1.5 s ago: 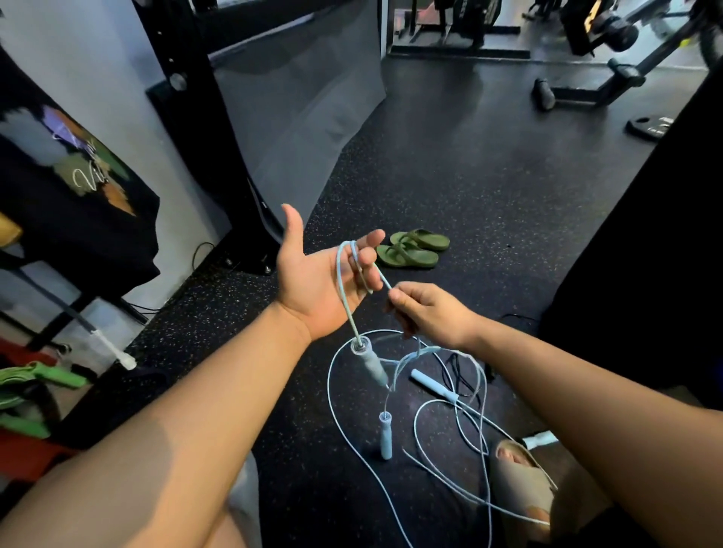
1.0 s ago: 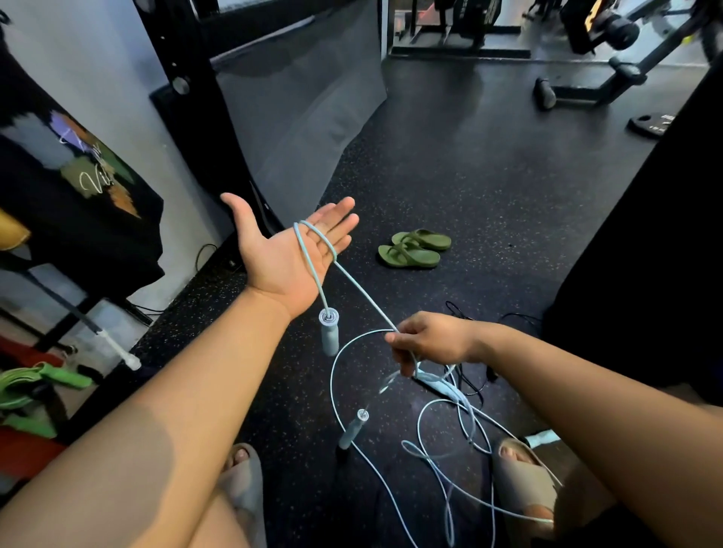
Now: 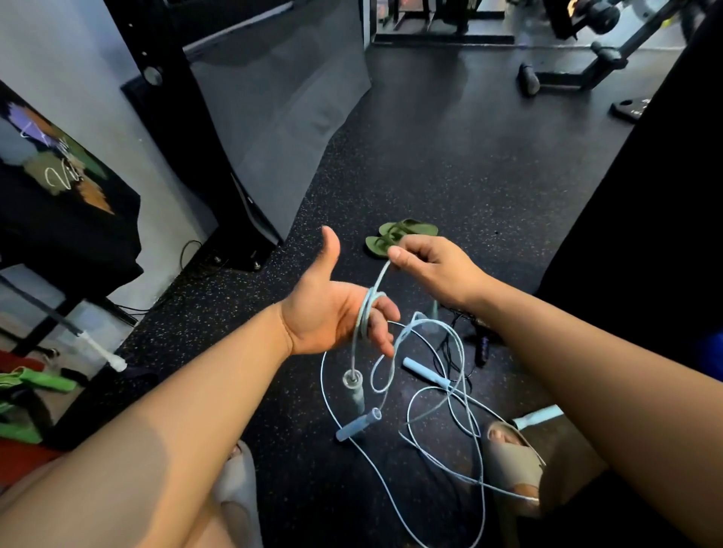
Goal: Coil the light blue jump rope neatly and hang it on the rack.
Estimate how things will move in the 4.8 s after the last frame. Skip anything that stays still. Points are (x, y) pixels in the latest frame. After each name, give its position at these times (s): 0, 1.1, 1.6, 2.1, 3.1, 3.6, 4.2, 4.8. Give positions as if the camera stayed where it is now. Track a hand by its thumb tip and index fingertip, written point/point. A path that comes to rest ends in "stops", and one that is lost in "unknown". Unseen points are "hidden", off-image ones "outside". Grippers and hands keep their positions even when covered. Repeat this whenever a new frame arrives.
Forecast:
light blue jump rope: (368, 316) (341, 295) (363, 308) (358, 291) (350, 296) (357, 323) (352, 298) (363, 273)
left hand: (336, 232)/(397, 330) (295, 200)/(365, 261) (330, 208)/(388, 315) (269, 199)/(378, 251) (310, 203)/(371, 262) (374, 251)/(366, 357) (291, 211)/(322, 290) (285, 215)/(313, 290)
right hand: (391, 251)/(406, 271) (358, 293)/(372, 307) (375, 277)/(396, 284) (372, 272)/(386, 296) (388, 298)/(364, 290) (385, 304)/(370, 296) (403, 276)/(390, 269) (423, 252)/(430, 265)

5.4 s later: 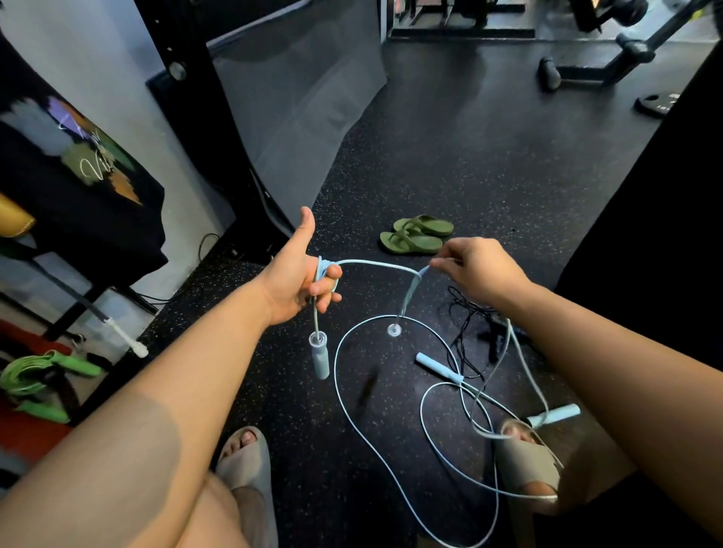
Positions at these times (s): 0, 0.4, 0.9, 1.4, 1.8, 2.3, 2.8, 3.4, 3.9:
light blue jump rope: (378, 267) (384, 257) (383, 260) (377, 275) (383, 251) (377, 295) (365, 299) (348, 268) (347, 289)
left hand: (310, 206)/(333, 279) (314, 212)/(331, 284) (318, 213)/(333, 286) (316, 210)/(332, 283) (317, 215)/(330, 286) (324, 218)/(337, 293) (319, 205)/(365, 285) (234, 192)/(355, 201) (303, 221)/(378, 276)
right hand: (433, 260)/(443, 269) (481, 218)/(466, 252) (456, 242)/(451, 263) (437, 285)/(441, 282) (475, 242)/(474, 272) (434, 259)/(457, 267) (388, 298)/(385, 280) (381, 323)/(376, 333) (364, 293)/(376, 299)

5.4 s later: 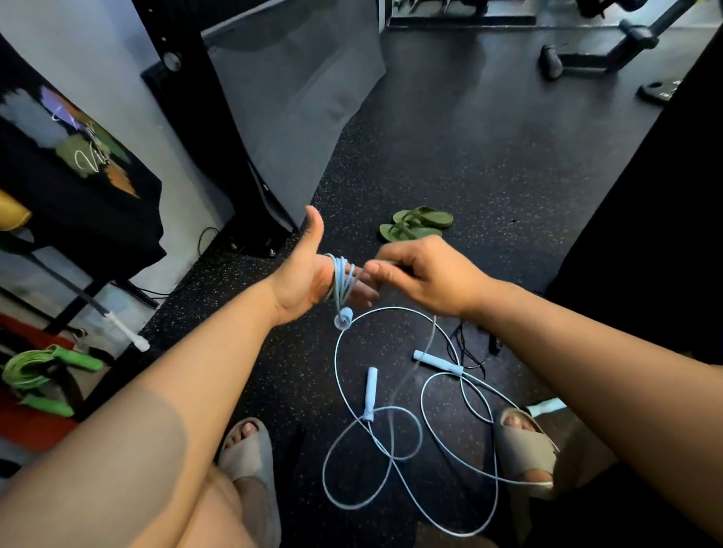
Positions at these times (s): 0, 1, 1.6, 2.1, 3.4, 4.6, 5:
light blue jump rope: (342, 288) (318, 245) (373, 299) (347, 260) (349, 253) (367, 286) (324, 243)
left hand: (311, 210)/(371, 291) (204, 177)/(322, 186) (339, 220)/(399, 314) (255, 188)/(366, 228) (253, 190)/(369, 220) (304, 196)/(393, 281) (228, 187)/(335, 203)
right hand: (367, 264)/(382, 282) (373, 300)/(388, 328) (380, 262)/(405, 269) (383, 267)/(395, 294) (385, 265)/(393, 295) (391, 262)/(408, 283) (371, 301)/(378, 318)

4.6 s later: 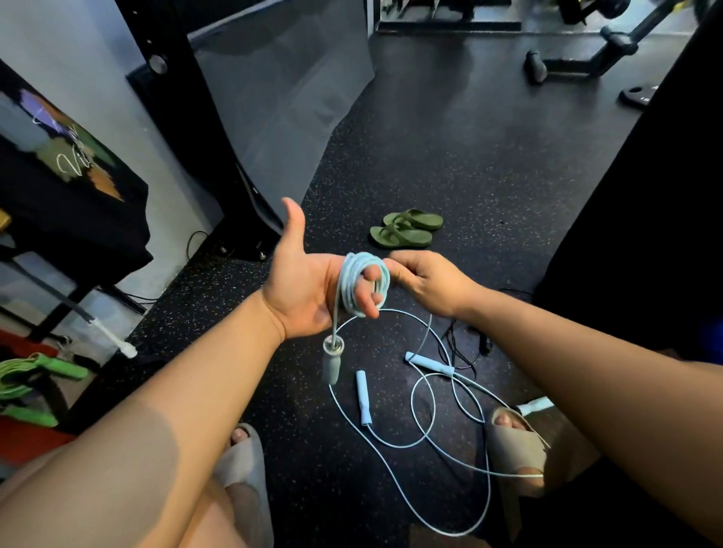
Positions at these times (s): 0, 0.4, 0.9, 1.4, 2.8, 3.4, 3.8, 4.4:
light blue jump rope: (356, 288) (312, 246) (350, 299) (356, 283) (362, 300) (311, 242) (307, 252) (360, 306)
left hand: (291, 199)/(381, 284) (214, 191)/(323, 206) (330, 224)/(384, 313) (285, 199)/(371, 276) (318, 206)/(378, 303) (211, 185)/(321, 207) (232, 198)/(324, 224) (329, 214)/(376, 320)
right hand: (380, 264)/(397, 285) (360, 304)/(367, 320) (354, 288)/(377, 289) (381, 262)/(393, 284) (380, 267)/(405, 282) (376, 302)/(384, 324) (347, 317)/(362, 331) (372, 269)/(398, 285)

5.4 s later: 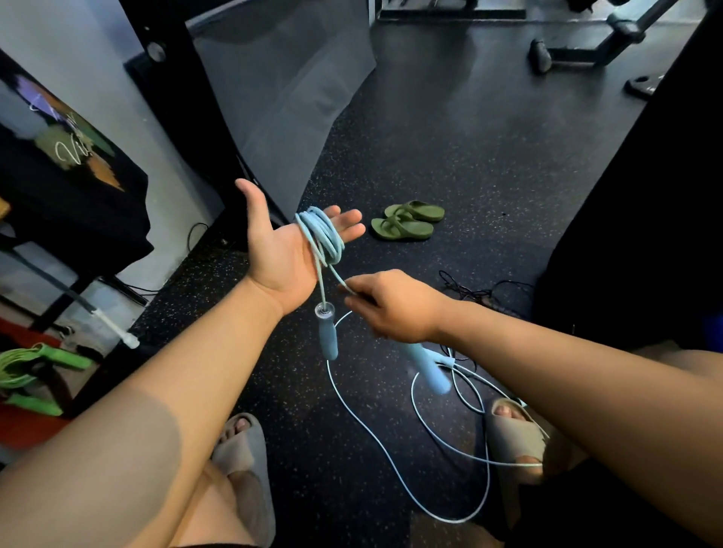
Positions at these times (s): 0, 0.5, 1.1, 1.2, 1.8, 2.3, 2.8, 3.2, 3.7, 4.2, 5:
light blue jump rope: (323, 241) (346, 295) (344, 309) (341, 301) (252, 294) (114, 339) (71, 383) (33, 373) (31, 370) (25, 364) (26, 373)
left hand: (246, 183)/(345, 212) (351, 220)/(363, 318) (343, 227)/(349, 315) (342, 227)/(342, 308) (256, 233)/(263, 262) (105, 333)/(121, 321) (57, 387)/(54, 374) (13, 379)/(8, 374) (6, 376)/(4, 371) (8, 376)/(9, 385) (105, 346)/(115, 351)
right hand: (348, 300)/(361, 307) (353, 305)/(363, 280) (346, 307)/(357, 288) (342, 302)/(357, 283) (264, 268)/(266, 279) (124, 319)/(125, 324) (79, 364)/(84, 362) (39, 355)/(40, 353) (40, 357)/(37, 353) (23, 356)/(30, 353) (175, 326)/(172, 324)

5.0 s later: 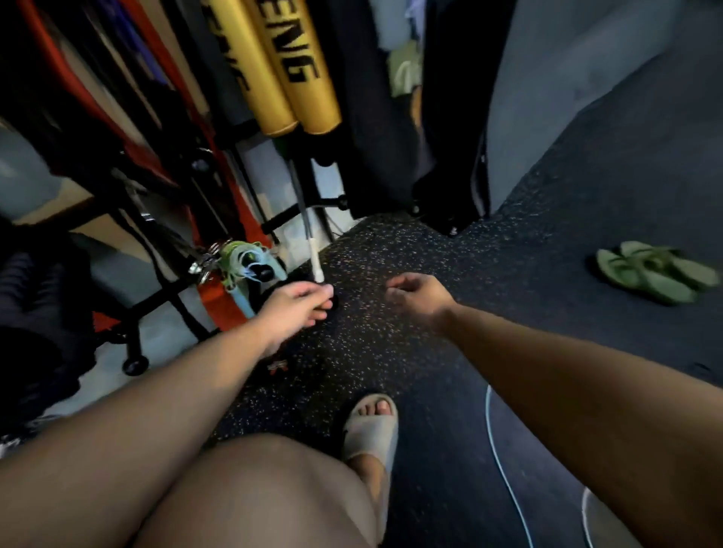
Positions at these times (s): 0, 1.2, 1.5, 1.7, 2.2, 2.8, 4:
light blue jump rope: (503, 463) (503, 463) (528, 503) (525, 509) (560, 485) (600, 468) (582, 457)
left hand: (333, 289)/(335, 296) (621, 480)/(613, 472) (649, 483)/(659, 465) (649, 492)/(662, 468) (702, 429)/(705, 446) outside outside
right hand: (390, 294)/(389, 292) (689, 533)/(680, 525) (703, 537)/(692, 518) (702, 529)/(695, 521) outside outside outside

